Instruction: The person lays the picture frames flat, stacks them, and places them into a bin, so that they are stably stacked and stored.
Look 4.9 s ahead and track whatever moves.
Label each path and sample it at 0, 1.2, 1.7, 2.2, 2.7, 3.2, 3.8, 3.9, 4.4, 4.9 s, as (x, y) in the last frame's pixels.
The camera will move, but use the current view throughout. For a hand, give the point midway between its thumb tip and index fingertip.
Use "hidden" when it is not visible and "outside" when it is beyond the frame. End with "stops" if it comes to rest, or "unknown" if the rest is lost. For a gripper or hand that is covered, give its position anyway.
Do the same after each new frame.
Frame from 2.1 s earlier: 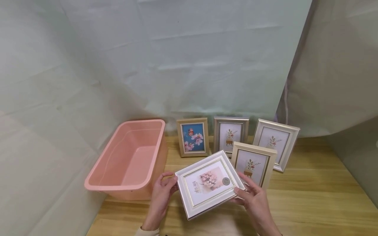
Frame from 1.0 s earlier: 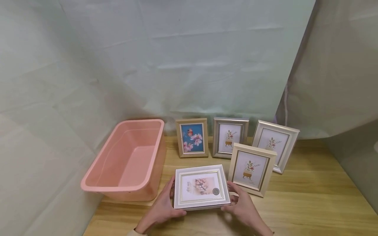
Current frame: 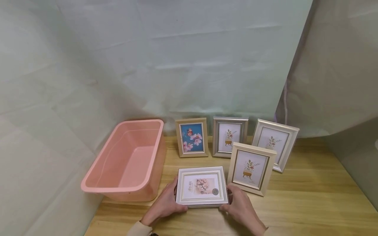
cream picture frame with plant print: (251, 168) (251, 168) (251, 168) (251, 168) (251, 168) (251, 169) (251, 170) (252, 170) (251, 170) (238, 175)
left hand: (178, 191) (176, 193) (176, 190) (187, 185) (193, 188) (194, 191) (196, 192) (196, 193) (193, 191) (194, 186)
right hand: (215, 202) (217, 198) (224, 193) (252, 172) (263, 156) (259, 158) (259, 159) (260, 159) (264, 158) (254, 165)

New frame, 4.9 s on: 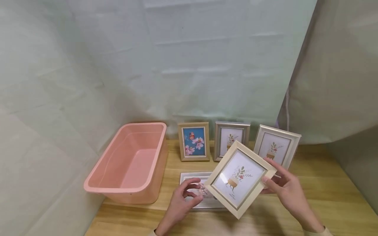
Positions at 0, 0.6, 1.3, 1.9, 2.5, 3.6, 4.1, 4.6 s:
cream picture frame with plant print: (240, 179) (229, 188) (229, 184) (225, 182) (218, 188) (208, 189) (205, 188) (204, 189)
left hand: (195, 189) (197, 189) (192, 188) (192, 195) (186, 199) (178, 196) stops
right hand: (256, 169) (249, 176) (247, 175) (243, 179) (235, 190) (221, 196) (217, 198) (217, 199)

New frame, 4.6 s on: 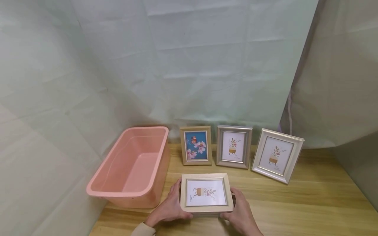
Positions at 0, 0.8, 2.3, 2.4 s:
right hand: (219, 203) (217, 204) (202, 137) (201, 135)

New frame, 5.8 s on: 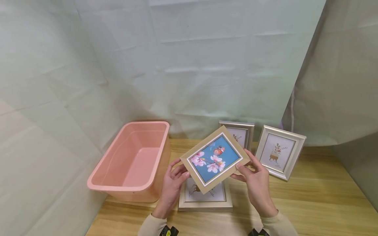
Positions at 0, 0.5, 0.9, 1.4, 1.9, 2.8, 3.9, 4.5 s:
wooden picture frame with blue blossom print: (214, 159) (212, 164) (208, 171) (208, 178) (207, 185) stops
left hand: (179, 168) (184, 177) (179, 182) (177, 187) (178, 191) stops
right hand: (234, 158) (231, 166) (226, 177) (225, 185) (223, 195) (222, 197) (229, 180) (248, 136)

